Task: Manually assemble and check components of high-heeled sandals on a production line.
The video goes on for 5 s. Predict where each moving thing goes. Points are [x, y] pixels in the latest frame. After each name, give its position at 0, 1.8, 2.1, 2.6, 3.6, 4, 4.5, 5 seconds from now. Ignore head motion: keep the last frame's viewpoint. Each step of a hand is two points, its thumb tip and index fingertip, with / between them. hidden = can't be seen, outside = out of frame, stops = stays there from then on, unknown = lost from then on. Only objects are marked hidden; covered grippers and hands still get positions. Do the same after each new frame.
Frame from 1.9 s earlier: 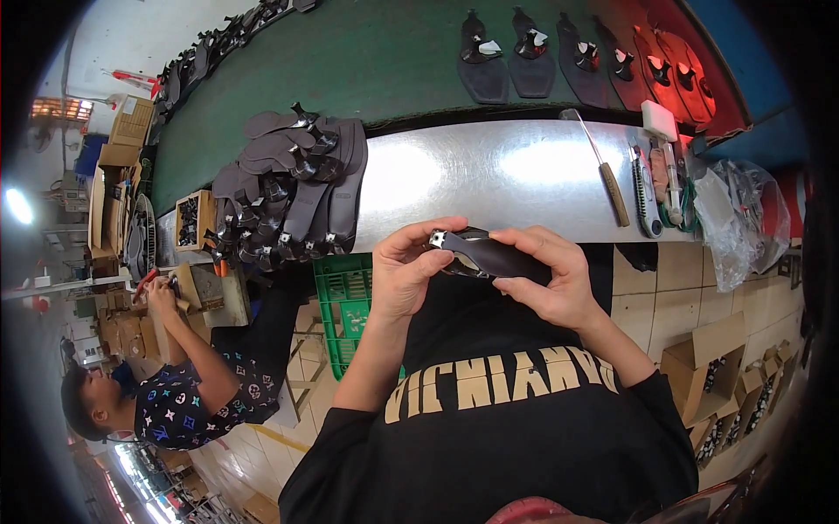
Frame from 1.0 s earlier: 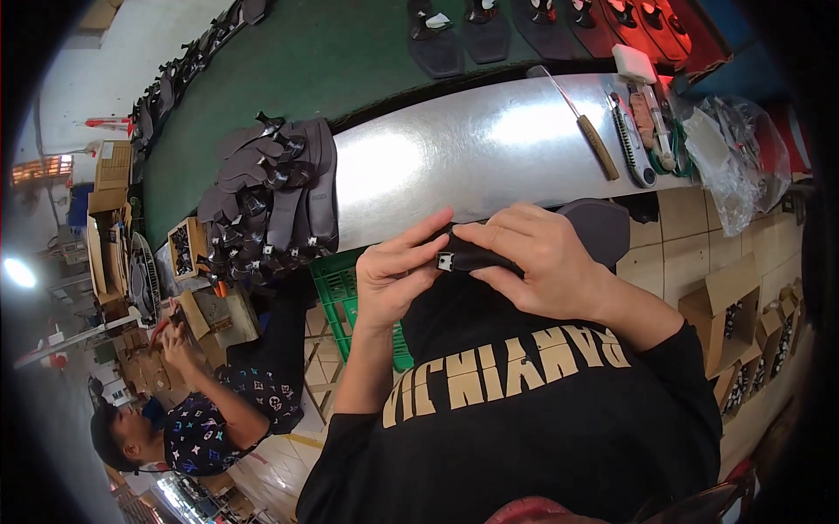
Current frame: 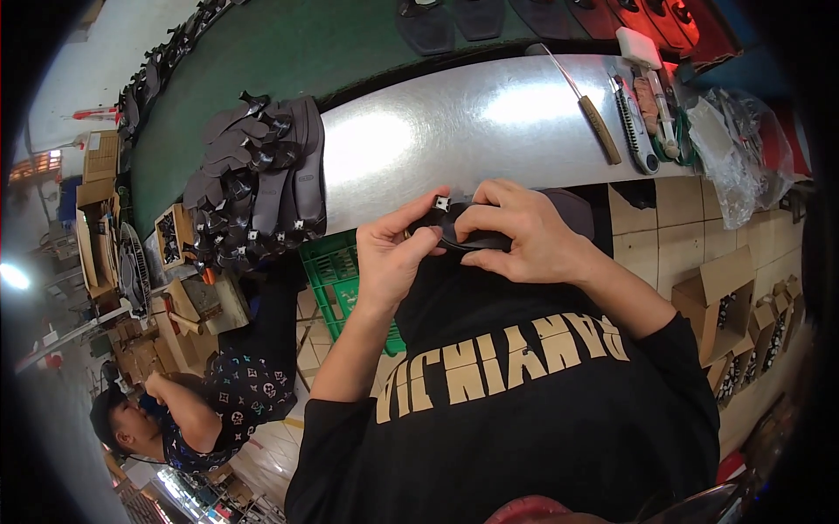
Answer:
black sandal sole: [511, 223] [425, 139] [445, 125] [460, 134] [362, 94] [285, 98] hidden hidden
glossy black heel: [442, 217] [381, 218] [408, 207] [417, 212] [408, 209] [324, 189] hidden hidden
black sandal sole: [425, 22] [425, 22] [425, 22] [425, 22] [425, 22] [425, 22] [425, 22] [401, 28]
glossy black heel: [421, 4] [421, 4] [421, 4] [421, 4] [421, 4] [421, 4] [421, 4] [399, 7]
wooden-handled metal blade tool: [589, 109] [582, 95] [484, 193] [475, 192] [453, 205] [406, 266] [537, 117] [579, 95]
left hand: [435, 229]/[437, 192] [373, 195]/[377, 180] [397, 179]/[413, 174] [390, 171]/[417, 173] [350, 163]/[400, 164] [260, 172]/[300, 152] [152, 272]/[148, 274] [408, 19]/[385, 9]
right hand: [475, 261]/[470, 235] [570, 111]/[573, 81] [504, 207]/[480, 169] [481, 201]/[459, 176] [468, 213]/[467, 205] [425, 268]/[421, 265] [543, 126]/[540, 121] [586, 123]/[582, 86]

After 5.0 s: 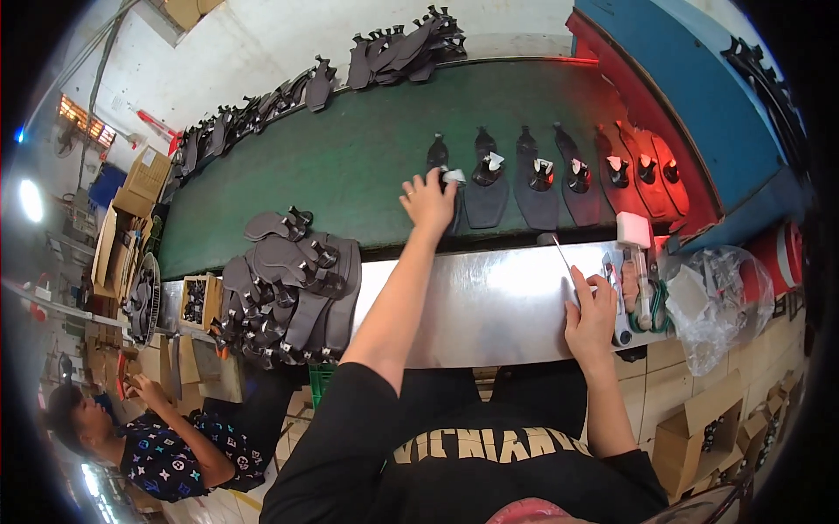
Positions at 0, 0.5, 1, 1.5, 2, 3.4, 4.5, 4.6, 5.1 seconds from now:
black sandal sole: [444, 194] [464, 328] [480, 352] [470, 376] [472, 379] [479, 379] stops
glossy black heel: [447, 178] [465, 300] [424, 360] [425, 373] [425, 375] [442, 368] stops
left hand: [452, 185]/[435, 170] [457, 308]/[460, 287] [413, 362]/[413, 333] [420, 375]/[423, 346] [424, 378]/[429, 350] [430, 377]/[441, 343] [432, 380]/[450, 343] stops
right hand: [577, 305]/[578, 274] [522, 327]/[514, 301] [478, 387]/[496, 368] [472, 399]/[467, 363] [473, 399]/[467, 365] [469, 385]/[464, 378] [463, 405]/[460, 386] stops

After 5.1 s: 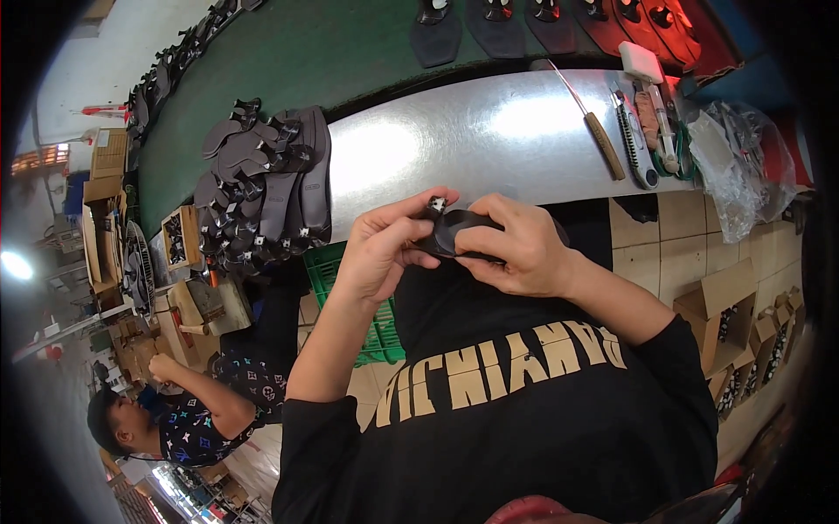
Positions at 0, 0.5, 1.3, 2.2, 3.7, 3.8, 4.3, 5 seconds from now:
black sandal sole: [488, 233] [497, 238] [498, 257] [438, 156] [463, 162] [418, 117] [346, 118] hidden
glossy black heel: [435, 219] [434, 247] [439, 262] [396, 233] [383, 237] [389, 237] [381, 228] hidden
wooden-handled metal blade tool: [591, 121] [591, 121] [591, 121] [512, 200] [432, 288] [434, 252] [422, 302] [589, 118]
left hand: [424, 227]/[442, 189] [426, 214]/[452, 213] [437, 228]/[453, 232] [383, 206]/[399, 197] [312, 226]/[377, 214] [334, 199]/[376, 201] [352, 189]/[365, 198] [300, 83]/[281, 70]
right hand: [471, 259]/[466, 243] [472, 243]/[483, 231] [464, 249]/[476, 240] [512, 196]/[493, 179] [448, 290]/[440, 286] [451, 266]/[445, 261] [433, 308]/[437, 304] [599, 129]/[594, 104]

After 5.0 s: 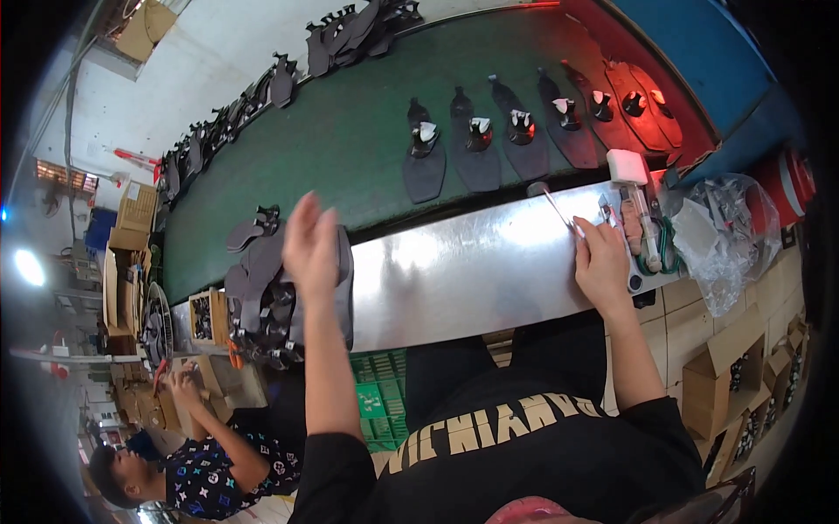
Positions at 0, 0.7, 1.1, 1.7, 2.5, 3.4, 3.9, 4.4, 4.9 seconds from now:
black sandal sole: [422, 157] [420, 173] [481, 303] [475, 342] [469, 353] [474, 361] [491, 359] [488, 355] [493, 349]
glossy black heel: [422, 139] [396, 164] [423, 302] [442, 347] [419, 354] [425, 357] [430, 361] [440, 351] [442, 348]
left hand: [326, 214]/[309, 197] [403, 182]/[393, 170] [419, 311]/[412, 284] [430, 355]/[427, 332] [413, 360]/[410, 329] [421, 368]/[415, 342] [420, 374]/[427, 349] [425, 362]/[437, 328] [432, 360]/[439, 325]
right hand: [586, 245]/[581, 222] [548, 272]/[544, 257] [496, 297]/[494, 286] [474, 404]/[504, 371] [471, 382]/[460, 345] [470, 381]/[457, 347] [468, 379]/[454, 350] [472, 364]/[459, 346] [466, 368]/[459, 361]

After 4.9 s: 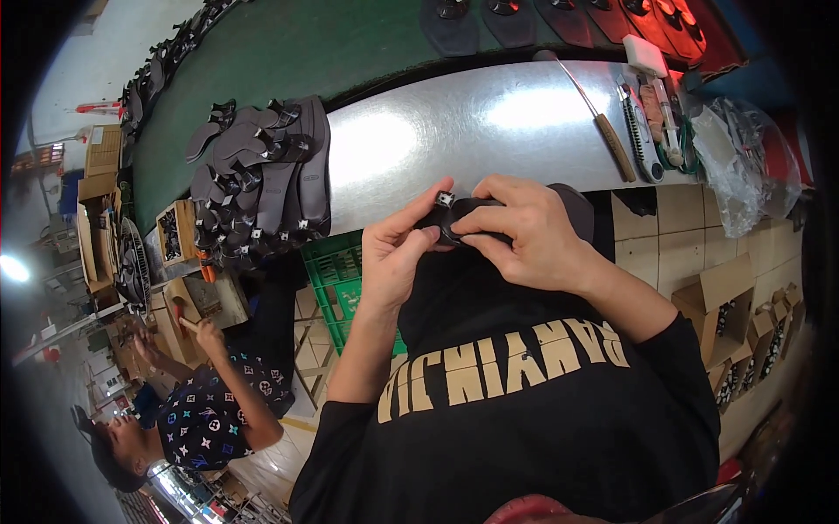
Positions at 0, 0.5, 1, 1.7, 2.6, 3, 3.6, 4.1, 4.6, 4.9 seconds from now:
black sandal sole: [505, 220] [504, 224] [500, 218] [518, 231] [412, 137] [453, 122] [466, 131] [475, 155] [307, 188] [307, 162]
glossy black heel: [443, 215] [439, 212] [434, 215] [447, 254] [386, 218] [417, 210] [410, 216] [390, 229] [420, 230] [407, 217]
wooden-handled metal blade tool: [602, 122] [602, 122] [602, 122] [602, 122] [590, 107] [469, 225] [459, 234] [451, 223] [448, 228] [446, 259]
left hand: [431, 232]/[439, 186] [433, 222]/[437, 182] [418, 212]/[424, 165] [456, 226]/[463, 215] [374, 202]/[385, 185] [407, 174]/[429, 172] [351, 187]/[406, 190] [307, 231]/[397, 202] [357, 181]/[381, 211] [336, 177]/[370, 192]
right hand: [475, 239]/[468, 229] [478, 257]/[472, 231] [481, 246]/[477, 229] [484, 236]/[489, 215] [592, 123]/[589, 105] [473, 229]/[453, 179] [462, 235]/[448, 201] [466, 226]/[457, 217] [458, 235]/[457, 229] [453, 264]/[457, 260]

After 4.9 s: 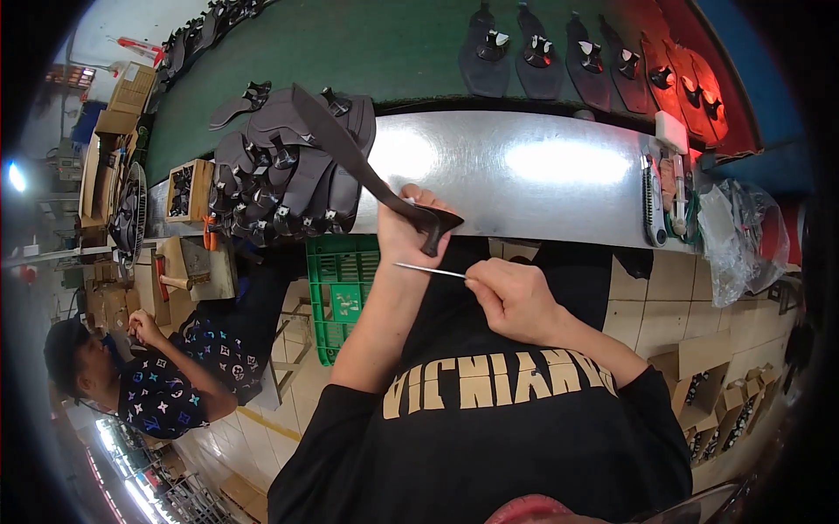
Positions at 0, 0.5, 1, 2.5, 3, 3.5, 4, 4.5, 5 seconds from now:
black sandal sole: [485, 58] [485, 58] [479, 61] [543, 231] [525, 223] [511, 249] [510, 249] [510, 252] [517, 262]
glossy black heel: [492, 46] [492, 46] [486, 47] [474, 210] [468, 225] [462, 233] [461, 233] [462, 236] [469, 245]
wooden-handled metal blade tool: [468, 278] [610, 164] [616, 167] [630, 175] stops
left hand: [376, 179]/[407, 201] [204, 169]/[192, 176] [487, 56]/[465, 42] [444, 222]/[452, 184] [441, 232]/[448, 194] [450, 242]/[452, 208] [451, 241]/[453, 211] [452, 246]/[454, 215] [453, 259]/[460, 224]
right hand: [472, 284]/[477, 281] [612, 178]/[612, 154] [618, 185]/[622, 149] [536, 253]/[541, 202] [523, 254]/[523, 198] [521, 273]/[519, 229] [516, 274]/[514, 228] [517, 274]/[513, 231] [513, 275]/[509, 236]

